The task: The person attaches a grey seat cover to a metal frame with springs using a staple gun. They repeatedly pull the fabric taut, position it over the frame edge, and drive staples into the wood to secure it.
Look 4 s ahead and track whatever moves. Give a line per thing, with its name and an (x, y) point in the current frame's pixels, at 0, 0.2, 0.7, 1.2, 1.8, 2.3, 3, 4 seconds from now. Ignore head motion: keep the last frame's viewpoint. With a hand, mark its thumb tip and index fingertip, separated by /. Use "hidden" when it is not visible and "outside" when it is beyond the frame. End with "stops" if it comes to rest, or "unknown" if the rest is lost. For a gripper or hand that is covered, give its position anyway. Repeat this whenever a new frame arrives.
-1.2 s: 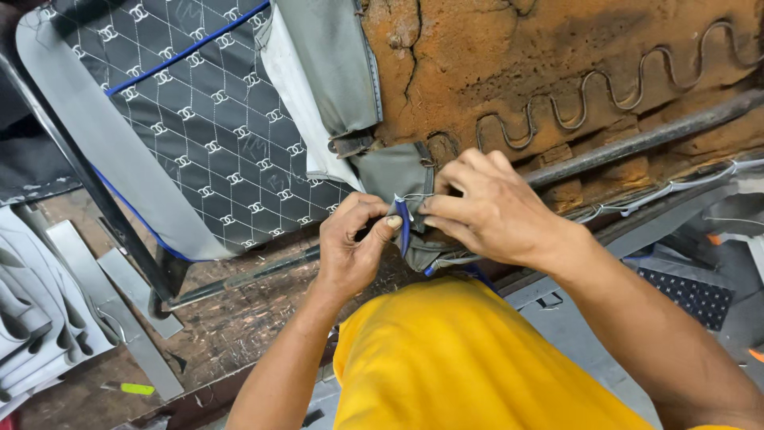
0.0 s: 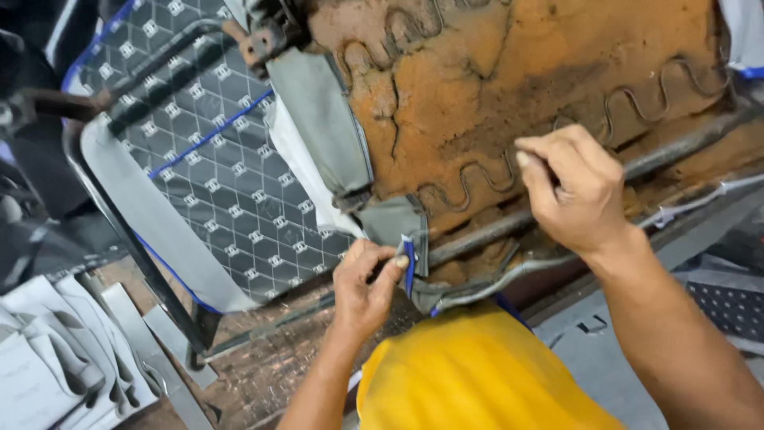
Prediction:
needle with thin white thread: (489, 168) (473, 179) (474, 183) (471, 172) (462, 182) stops
left hand: (401, 260)/(395, 255) (400, 265)/(395, 258) (396, 267)/(391, 260) (390, 259)/(384, 255) (384, 266)/(379, 258) stops
right hand: (525, 153)/(523, 141) (510, 158)/(510, 149) (508, 159)/(511, 151) (502, 159)/(505, 147) (491, 170)/(492, 157) stops

